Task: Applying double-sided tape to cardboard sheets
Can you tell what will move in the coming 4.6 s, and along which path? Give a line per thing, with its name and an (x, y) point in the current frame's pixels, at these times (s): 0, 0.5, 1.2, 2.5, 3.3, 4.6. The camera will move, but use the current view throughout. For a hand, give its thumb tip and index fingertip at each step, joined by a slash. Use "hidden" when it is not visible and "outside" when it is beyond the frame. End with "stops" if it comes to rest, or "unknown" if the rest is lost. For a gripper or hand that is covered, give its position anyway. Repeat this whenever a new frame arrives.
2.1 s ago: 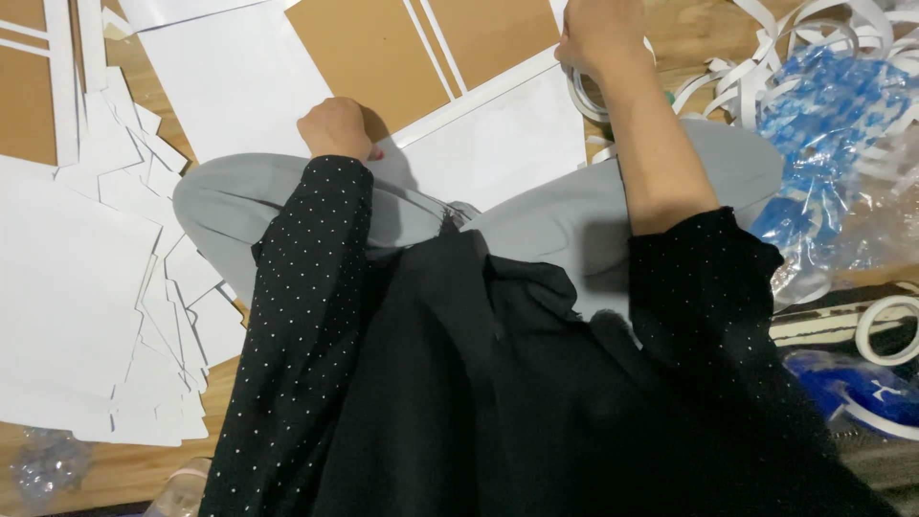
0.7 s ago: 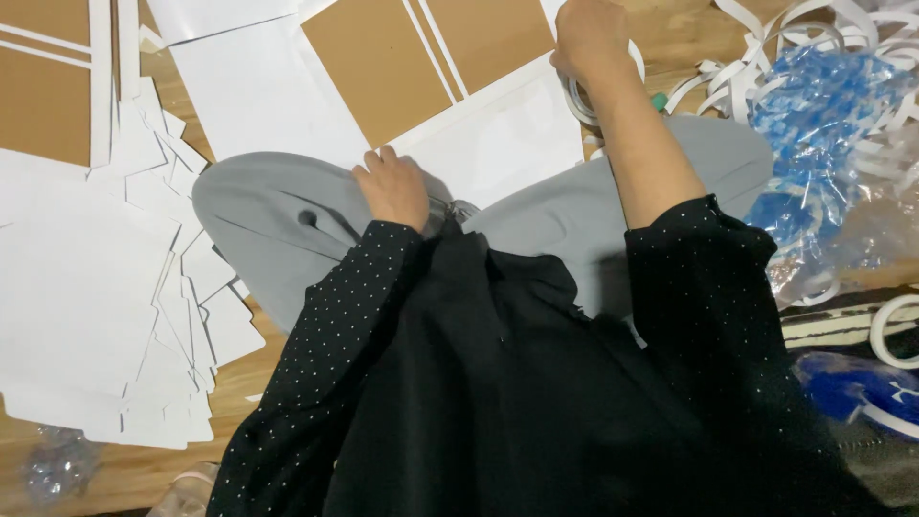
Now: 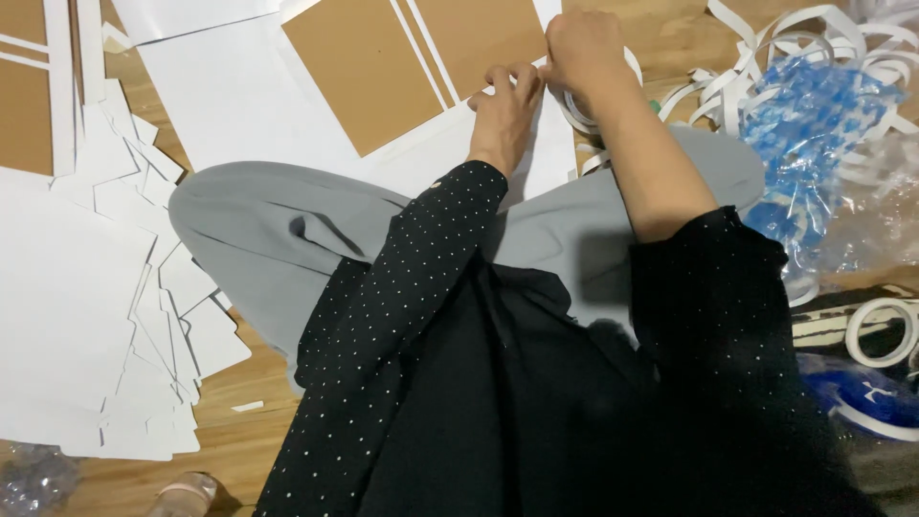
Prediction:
brown cardboard sheet with white borders: (416, 43) (416, 40) (428, 30) (438, 101) outside (389, 26)
roll of white double-sided tape: (600, 90) (628, 59) (584, 114) (580, 126) (616, 109) (509, 80)
left hand: (511, 110)/(531, 68) (502, 109)/(526, 65) (374, 4)/outside (372, 78)/(345, 56) (365, 73)/(398, 74) (335, 83)/(245, 15)
right hand: (543, 69)/(560, 57) (605, 3)/(611, 2) (507, 102)/(546, 36) (515, 126)/(539, 30) (606, 72)/(613, 54) (512, 12)/(528, 23)

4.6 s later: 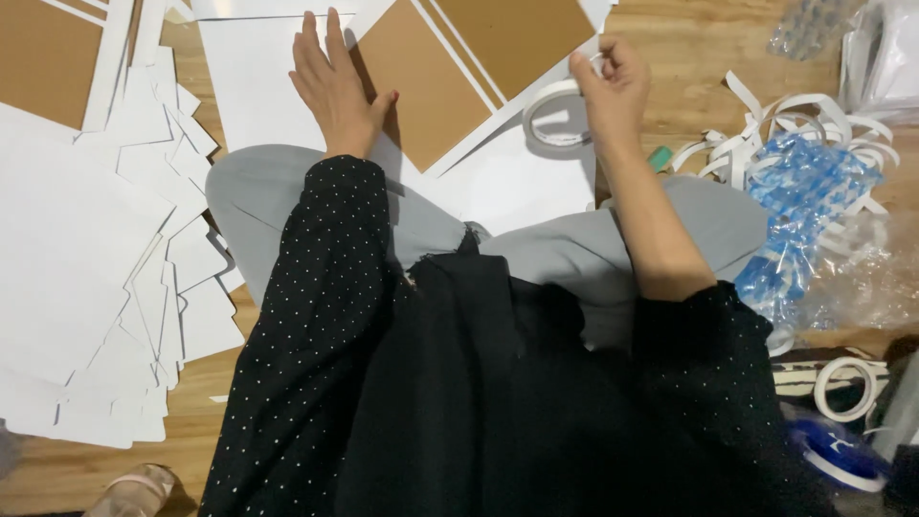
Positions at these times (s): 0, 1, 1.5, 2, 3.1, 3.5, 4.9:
brown cardboard sheet with white borders: (459, 50) (476, 63) (474, 65) (475, 66) (476, 59) (474, 52) (486, 51)
roll of white double-sided tape: (560, 116) (497, 193) (484, 187) (485, 187) (513, 178) (598, 101) hidden
left hand: (392, 93)/(329, 17) (417, 163)/(424, 154) (414, 160)/(423, 155) (412, 160)/(422, 155) (436, 166)/(429, 141) (433, 169)/(421, 138) (430, 169)/(417, 142)
right hand: (574, 58)/(588, 70) (459, 162)/(476, 169) (455, 157)/(453, 160) (460, 154)/(455, 161) (448, 165)/(467, 155) (554, 101)/(566, 97) unknown

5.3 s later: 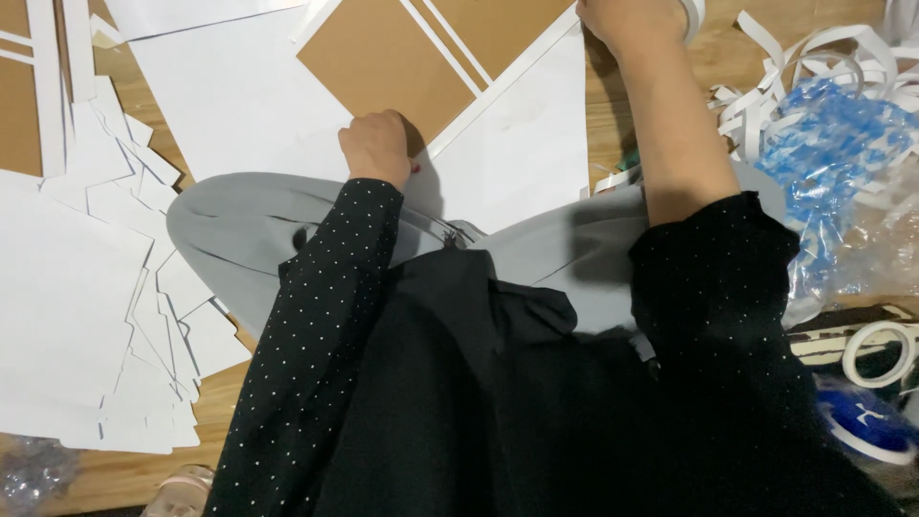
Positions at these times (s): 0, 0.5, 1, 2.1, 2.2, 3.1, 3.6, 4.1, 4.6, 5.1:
brown cardboard sheet with white borders: (439, 37) (444, 37) (433, 43) (413, 47) (414, 46) (427, 58) (433, 64) (449, 25) (429, 8) (446, 24)
roll of white double-sided tape: (663, 17) (663, 28) (662, 38) (670, 47) (674, 55) (596, 115) (600, 117) (599, 139) (554, 140) (492, 163)
left hand: (406, 166)/(389, 138) (404, 147)/(404, 126) (400, 195)/(402, 173) (497, 120)/(525, 78) (498, 121)/(522, 82) (346, 125)/(318, 118) (345, 125)/(311, 120) (313, 6)/(259, 36) (423, 71)/(422, 71) (412, 137)/(418, 137)

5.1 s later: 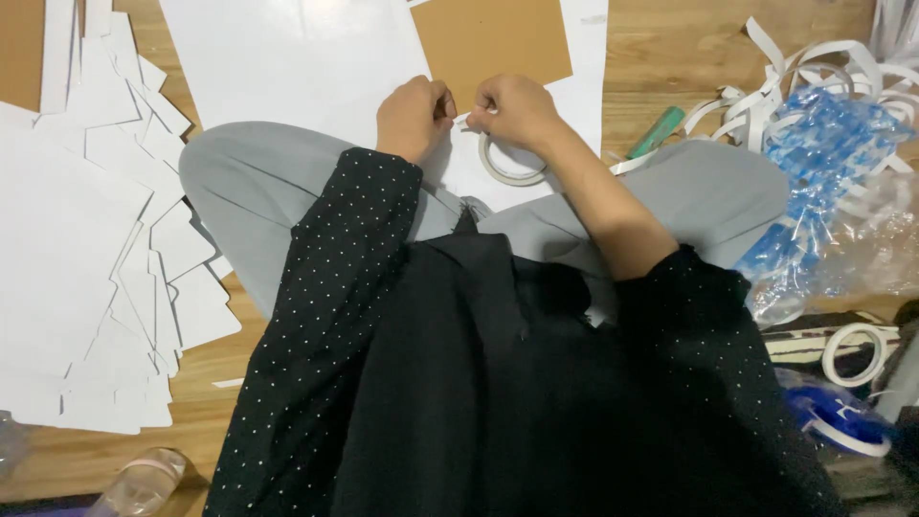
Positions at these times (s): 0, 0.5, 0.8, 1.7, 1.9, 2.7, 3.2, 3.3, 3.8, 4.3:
roll of white double-sided tape: (515, 151) (508, 161) (506, 160) (584, 115) (622, 117) (626, 109) (624, 109) (626, 107) (627, 104) (629, 116)
left hand: (439, 120)/(446, 120) (437, 122)/(445, 120) (437, 122)/(445, 120) (440, 118)/(444, 104) (441, 122)/(445, 107) (444, 124)/(443, 103) (443, 124)/(441, 103) (431, 118)/(440, 103) (556, 146)/(566, 84) (553, 152)/(569, 84)
right hand: (473, 118)/(488, 119) (467, 122)/(480, 123) (470, 120)/(482, 123) (534, 101)/(560, 94) (580, 92)/(581, 92) (594, 77)/(591, 82) (590, 75)/(590, 81) (587, 76)/(589, 80) (570, 80)/(583, 66) (630, 27)/(659, 11)

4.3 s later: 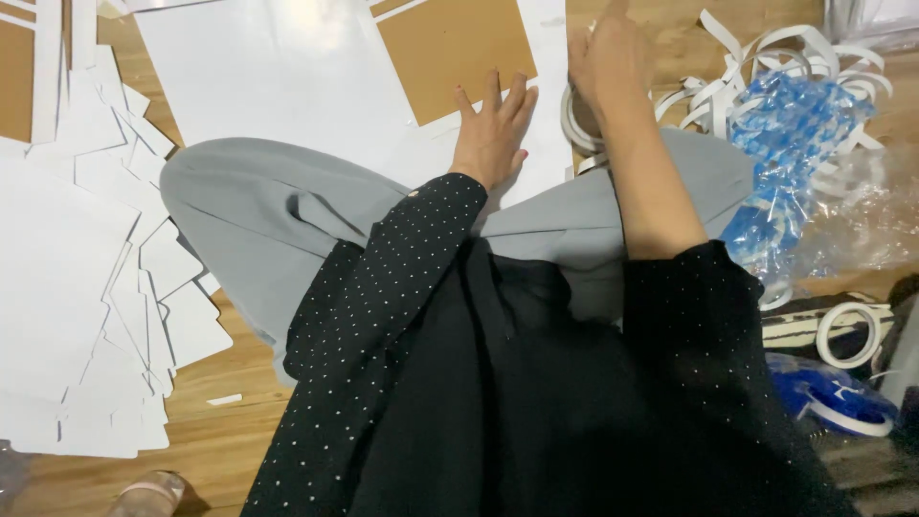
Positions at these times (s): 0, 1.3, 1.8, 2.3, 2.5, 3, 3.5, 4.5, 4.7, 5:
brown cardboard sheet with white borders: (442, 11) hidden (405, 16) (422, 45) (427, 47) (431, 52) (434, 53) (425, 45) stops
roll of white double-sided tape: (595, 115) (609, 113) (523, 127) (476, 158) (471, 158) (474, 156) (476, 154) (546, 101) (561, 98) (565, 98)
right hand: (586, 32)/(613, 16) (572, 78)/(594, 62) (481, 98)/(493, 104) (438, 124)/(444, 130) (434, 125)/(436, 132) (430, 127)/(440, 133) (434, 131)/(434, 135) (504, 88)/(510, 87) (518, 82)/(527, 80) (528, 76)/(535, 71)

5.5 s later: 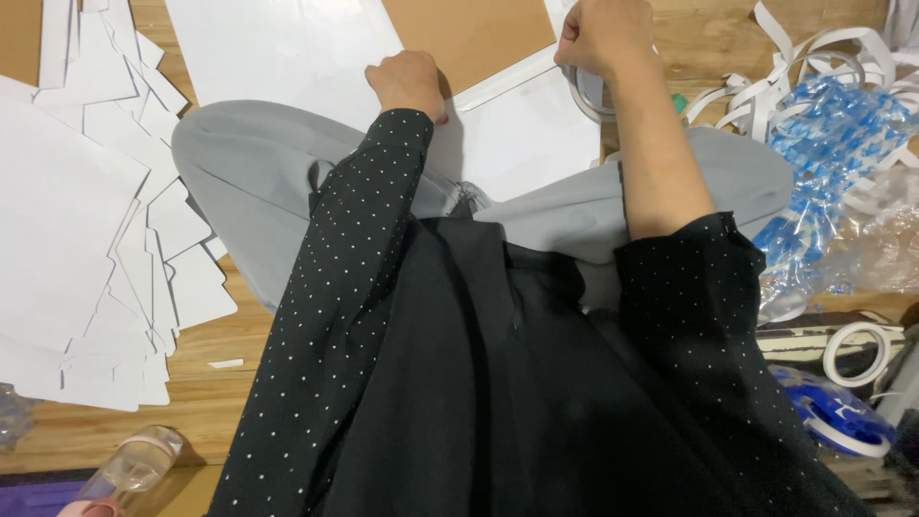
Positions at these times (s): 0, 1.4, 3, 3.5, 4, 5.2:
brown cardboard sheet with white borders: (462, 17) outside outside stops
roll of white double-sided tape: (605, 88) (657, 29) (589, 81) (594, 73) (583, 84) (456, 147)
brown cardboard sheet with white borders: hidden hidden hidden hidden outside (470, 9)
left hand: (443, 123)/(426, 88) (534, 117)/(552, 52) outside unknown
right hand: (580, 57)/(577, 55) outside (536, 43)/(579, 34) (541, 45)/(570, 22) (565, 57)/(564, 42) (413, 109)/(428, 110)

